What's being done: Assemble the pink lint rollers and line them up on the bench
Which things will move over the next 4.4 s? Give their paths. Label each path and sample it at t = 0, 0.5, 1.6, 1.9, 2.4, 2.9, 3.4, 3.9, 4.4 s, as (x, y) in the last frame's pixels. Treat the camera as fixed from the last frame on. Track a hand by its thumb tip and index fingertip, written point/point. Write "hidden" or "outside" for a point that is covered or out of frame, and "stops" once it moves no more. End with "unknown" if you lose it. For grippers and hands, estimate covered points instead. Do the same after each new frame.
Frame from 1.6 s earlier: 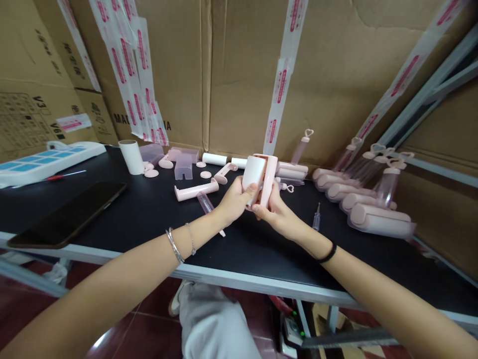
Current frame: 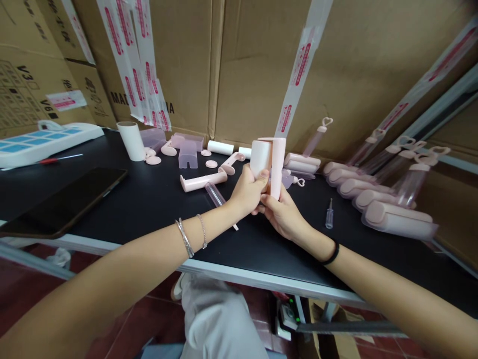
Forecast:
white lint roll: (259, 161) (261, 159) (230, 137) (245, 155) (245, 153) (239, 146) (238, 160) (242, 168) (283, 128)
pink roller frame: (277, 168) (277, 165) (244, 141) (255, 164) (258, 160) (255, 154) (251, 168) (253, 177) (297, 135)
clear handle with heart loop: (294, 179) (294, 179) (288, 172) (287, 171) (301, 152) (280, 170) (275, 177) (273, 183) (313, 154)
left hand: (271, 167)/(263, 171) (269, 163)/(266, 169) (242, 140)/(234, 141) (257, 161)/(245, 160) (259, 151)/(259, 158) (257, 154)/(250, 147) (260, 149)/(253, 153) (264, 160)/(254, 159) (245, 135)/(239, 144)
right hand: (259, 197)/(263, 183) (260, 192)/(268, 186) (272, 183)/(268, 189) (296, 178)/(289, 168) (306, 168)/(308, 153) (285, 179)/(285, 166) (282, 186)/(280, 173) (275, 196)/(277, 186) (309, 161)/(314, 157)

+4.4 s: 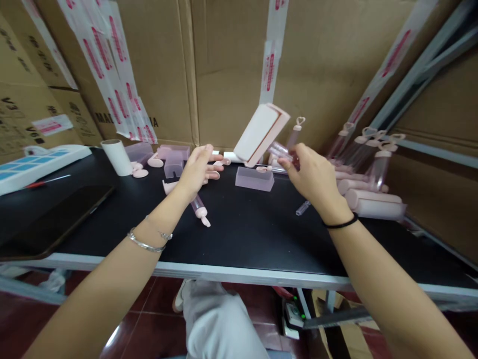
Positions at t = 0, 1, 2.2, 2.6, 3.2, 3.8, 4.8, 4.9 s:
white lint roll: (255, 133) hidden (255, 171) (255, 176) (280, 177) (300, 177) (308, 179) (308, 179)
pink roller frame: (269, 138) hidden (258, 161) (259, 167) (283, 167) (302, 167) (309, 171) (309, 171)
clear handle with heart loop: (284, 154) hidden (271, 134) (268, 140) (295, 141) (318, 142) (318, 147) (318, 147)
translucent purple roller cover: (254, 178) (254, 178) (254, 178) (254, 182) (278, 181) (298, 180) (306, 184) (306, 184)
left hand: (217, 143)/(216, 151) (224, 167)/(223, 162) (218, 170)/(220, 164) (219, 170)/(221, 163) (220, 171)/(221, 165) (221, 173)/(221, 166) (223, 176)/(223, 168) (224, 176)/(224, 168)

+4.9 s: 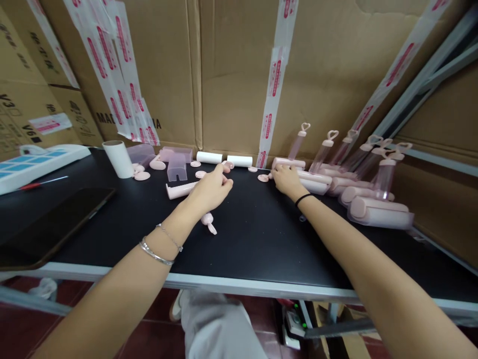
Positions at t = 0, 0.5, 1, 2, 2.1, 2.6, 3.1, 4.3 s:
white lint roll: (240, 161) (240, 161) (240, 161) (240, 161) (240, 161) (245, 160) (248, 147) (217, 157)
pink roller frame with handle: (183, 190) (183, 190) (189, 187) (238, 211) (242, 211) stops
clear handle with heart loop: (282, 177) (278, 158) (278, 180) (279, 194) stops
left hand: (230, 181)/(229, 173) (212, 167)/(214, 161) (199, 185)/(202, 178) (206, 173)/(210, 164) (210, 176)/(215, 167) (238, 160)/(241, 152) (245, 158)/(246, 146) (224, 167)/(216, 148)
right hand: (277, 177)/(273, 176) (273, 163)/(271, 157) (272, 182)/(275, 180) (268, 220)/(259, 216) (267, 219)/(263, 214) (284, 181)/(280, 185) (261, 200)/(265, 198) (225, 186)/(227, 184)

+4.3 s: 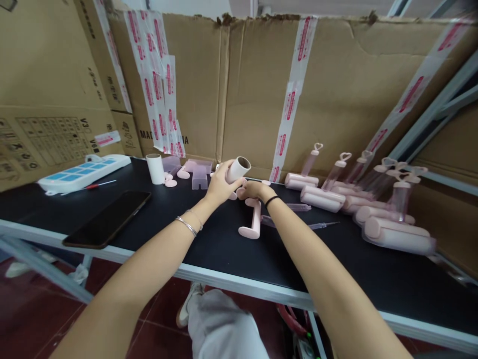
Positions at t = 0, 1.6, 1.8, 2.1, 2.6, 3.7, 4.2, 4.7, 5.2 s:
white lint roll: (237, 171) (220, 178) (217, 176) (214, 172) (216, 167) (228, 175) (250, 198) stops
pink roller frame with handle: (255, 218) (255, 218) (255, 218) (255, 218) (255, 218) (256, 214) (270, 201) (263, 204) (256, 201)
round pink end cap: (266, 182) hidden (270, 185) (261, 174) (226, 163) hidden hidden hidden hidden
left hand: (242, 179)/(236, 162) (214, 162)/(214, 164) (207, 163)/(209, 165) (199, 164)/(204, 165) (199, 160)/(212, 158) (232, 167)/(230, 160) (263, 199)/(262, 176) (263, 191)/(261, 177) (253, 191)/(253, 186)
right hand: (240, 196)/(242, 194) (269, 190)/(268, 186) (271, 193)/(269, 189) (260, 179)/(260, 175) (228, 171)/(222, 160) (271, 223)/(272, 220) (280, 207)/(279, 205) (271, 215)/(269, 213) (252, 225)/(250, 221)

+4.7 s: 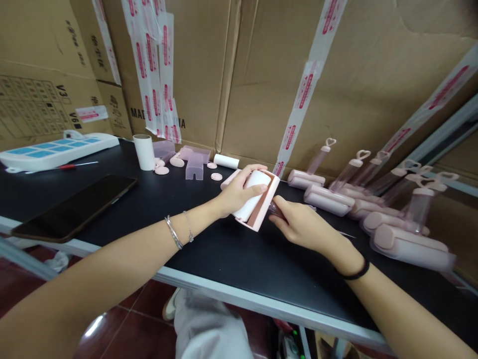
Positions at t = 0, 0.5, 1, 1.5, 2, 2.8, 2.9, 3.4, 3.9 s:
pink roller frame with handle: (265, 201) (259, 198) (261, 196) (260, 194) (259, 196) (263, 195) (264, 194) (269, 197) (267, 189)
left hand: (267, 187)/(266, 170) (255, 186)/(255, 181) (257, 190)/(255, 187) (257, 190)/(257, 188) (251, 179)/(245, 171) (257, 181)/(251, 173) (257, 178)/(250, 169) (262, 180)/(259, 168) (260, 170)/(257, 157)
right hand: (273, 216)/(271, 212) (251, 225)/(249, 221) (245, 221)/(252, 232) (247, 224)/(244, 229) (258, 222)/(251, 214) (254, 228)/(251, 231) (254, 225)/(255, 217) (248, 230)/(265, 188) (265, 213)/(274, 182)

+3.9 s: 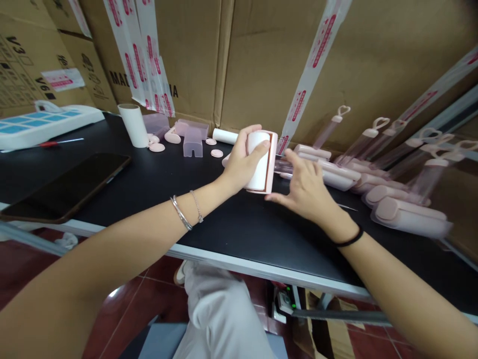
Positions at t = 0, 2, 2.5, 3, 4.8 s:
white lint roll: (258, 162) (271, 153) (267, 152) (260, 156) (333, 185)
pink roller frame with handle: (271, 164) (284, 156) (279, 156) (273, 158) (336, 173)
translucent purple roller cover: (193, 144) (194, 142) (255, 145) (253, 154) (332, 190)
left hand: (266, 142)/(262, 127) (203, 147)/(191, 135) (254, 152)/(259, 139) (260, 163)/(259, 140) (257, 164)/(263, 158)
right hand: (269, 189)/(280, 156) (303, 171)/(307, 168) (297, 173)/(301, 172) (294, 173)/(298, 169) (349, 160)/(375, 129)

